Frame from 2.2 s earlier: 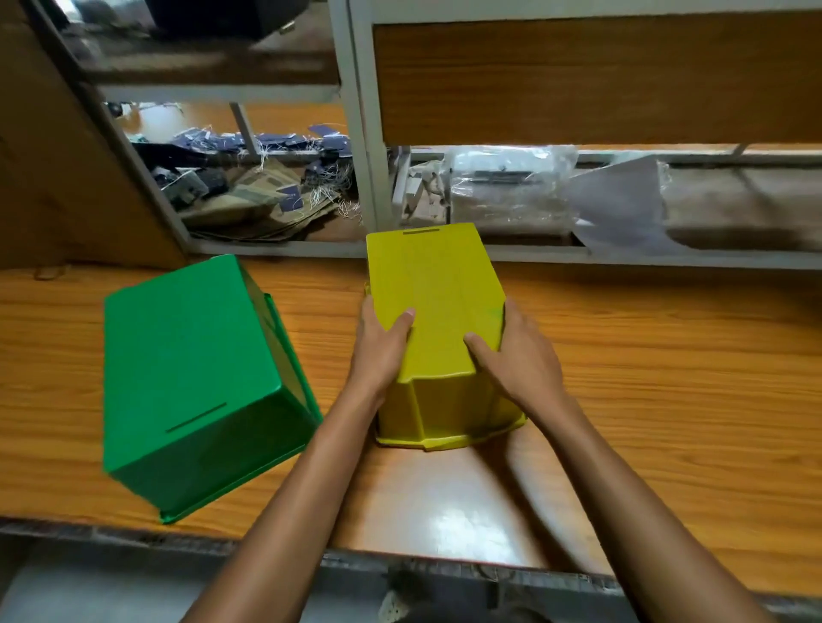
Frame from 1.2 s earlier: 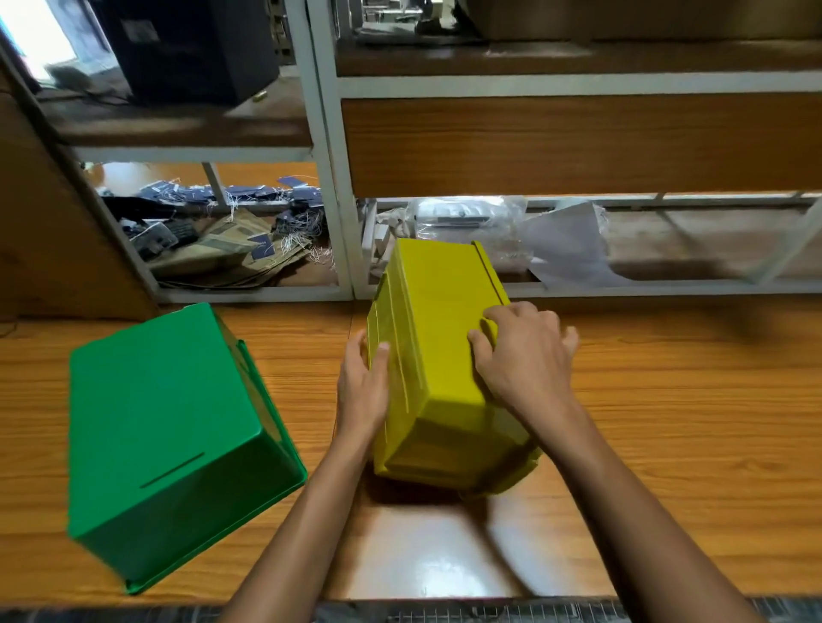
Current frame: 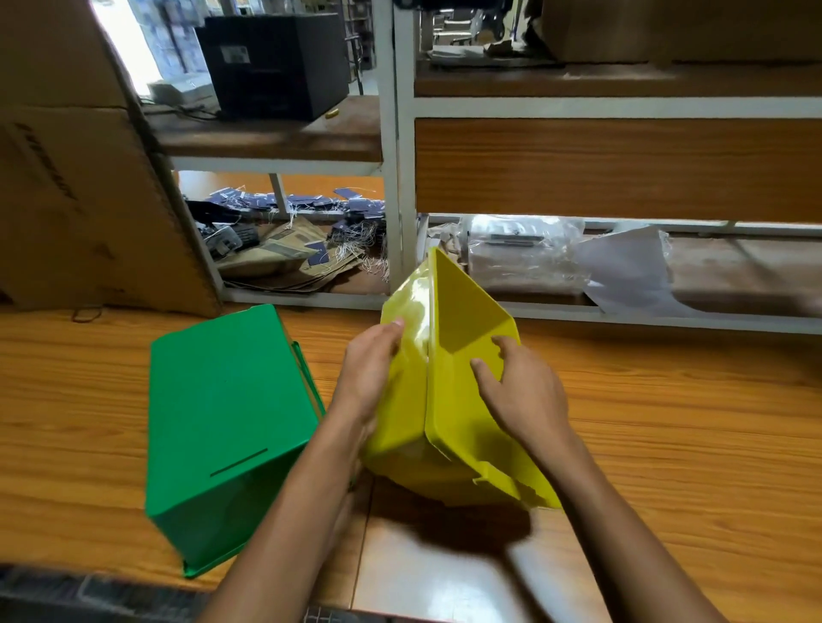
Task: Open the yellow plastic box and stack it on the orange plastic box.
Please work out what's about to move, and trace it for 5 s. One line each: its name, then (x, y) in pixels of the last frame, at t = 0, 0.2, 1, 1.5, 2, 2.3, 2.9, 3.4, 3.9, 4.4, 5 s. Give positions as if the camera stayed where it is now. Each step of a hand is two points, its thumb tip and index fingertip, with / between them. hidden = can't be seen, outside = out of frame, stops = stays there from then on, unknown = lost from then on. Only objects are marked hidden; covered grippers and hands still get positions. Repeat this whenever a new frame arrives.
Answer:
yellow plastic box: (447, 388) (442, 387) (460, 392) (540, 425) outside outside outside outside hidden hidden hidden
left hand: (404, 323)/(418, 331) (396, 335)/(404, 337) (385, 372)/(403, 374) (453, 396)/(469, 382) outside outside outside outside unknown
right hand: (473, 356)/(496, 336) (497, 410)/(518, 373) (522, 388)/(519, 407) (639, 470)/(622, 455) outside outside unknown

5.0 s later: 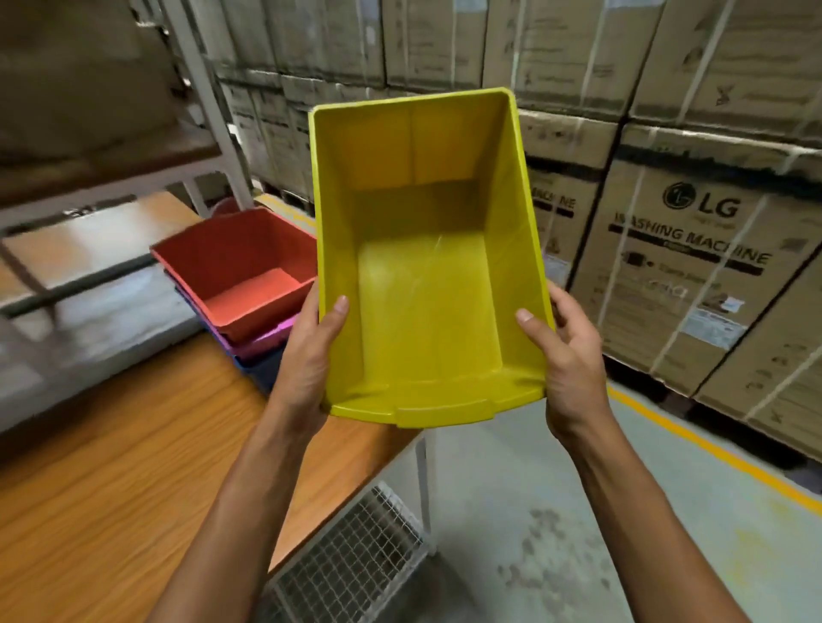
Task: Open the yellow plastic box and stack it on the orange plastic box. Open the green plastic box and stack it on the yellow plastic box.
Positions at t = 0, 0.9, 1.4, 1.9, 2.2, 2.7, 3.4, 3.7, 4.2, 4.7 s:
yellow plastic box: (428, 259) (237, 201) (249, 243) (255, 237) (260, 236) (260, 236) hidden hidden hidden hidden
left hand: (352, 296)/(351, 266) (156, 187)/(182, 191) (174, 229)/(187, 234) (193, 210)/(173, 194) (198, 200)/(167, 177) (222, 388)/(174, 385) unknown
right hand: (521, 310)/(529, 275) (288, 159)/(289, 167) (290, 209)/(292, 211) (282, 216)/(274, 192) (286, 213)/(266, 181) (295, 346)/(258, 325) outside unknown

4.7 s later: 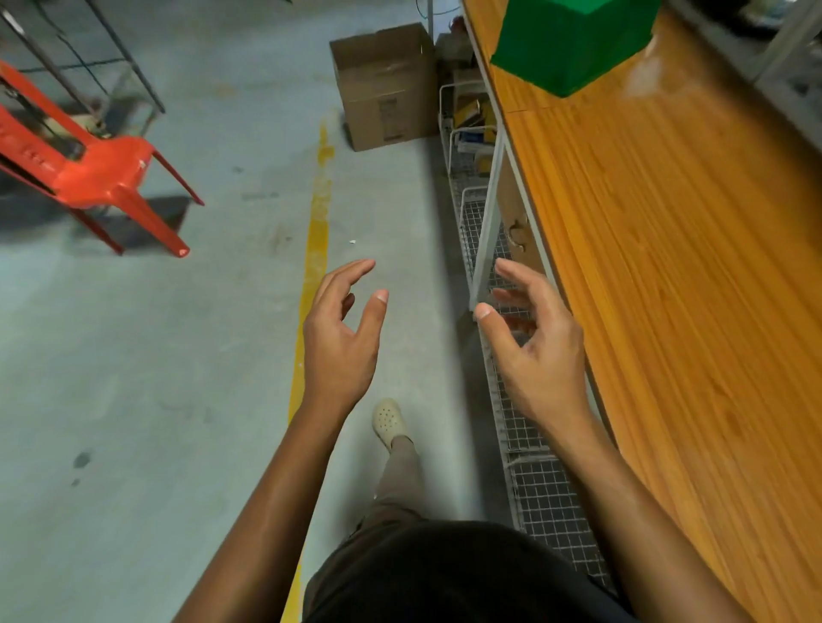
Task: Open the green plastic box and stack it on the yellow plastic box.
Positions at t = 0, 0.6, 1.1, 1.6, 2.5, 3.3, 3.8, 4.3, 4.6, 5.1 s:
green plastic box: (575, 39) (575, 39) (575, 39) (575, 39) (584, 25) outside outside (567, 6) (564, 10) (568, 2)
left hand: (376, 288)/(374, 261) (355, 71)/(356, 56) outside outside outside outside outside outside outside outside
right hand: (483, 304)/(499, 258) (418, 64)/(433, 44) outside outside outside outside outside outside outside outside

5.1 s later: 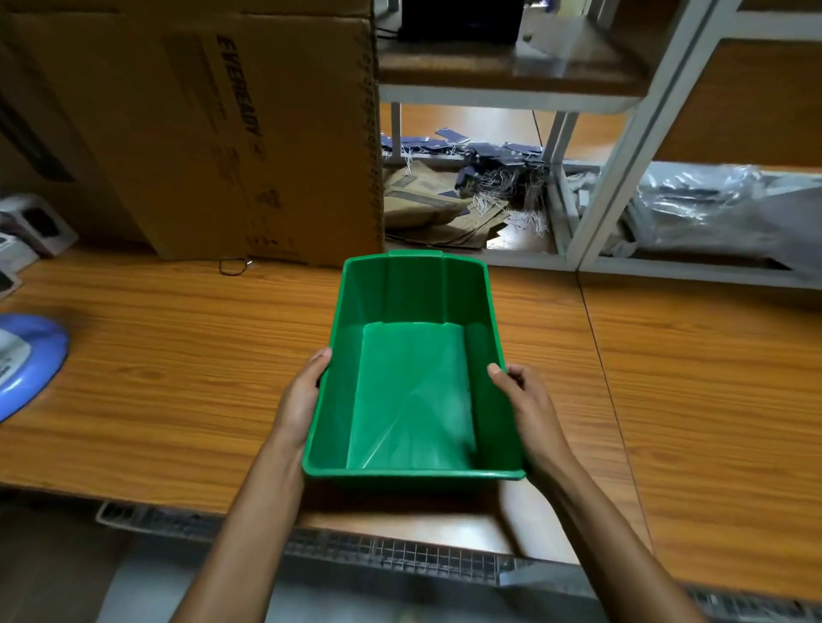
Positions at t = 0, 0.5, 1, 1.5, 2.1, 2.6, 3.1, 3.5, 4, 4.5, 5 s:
green plastic box: (414, 369) (635, 437) outside outside outside outside hidden hidden hidden hidden hidden
left hand: (334, 353)/(351, 349) (524, 405)/(533, 385) outside outside outside outside unknown
right hand: (488, 368)/(487, 374) (786, 519)/(765, 470) outside outside unknown

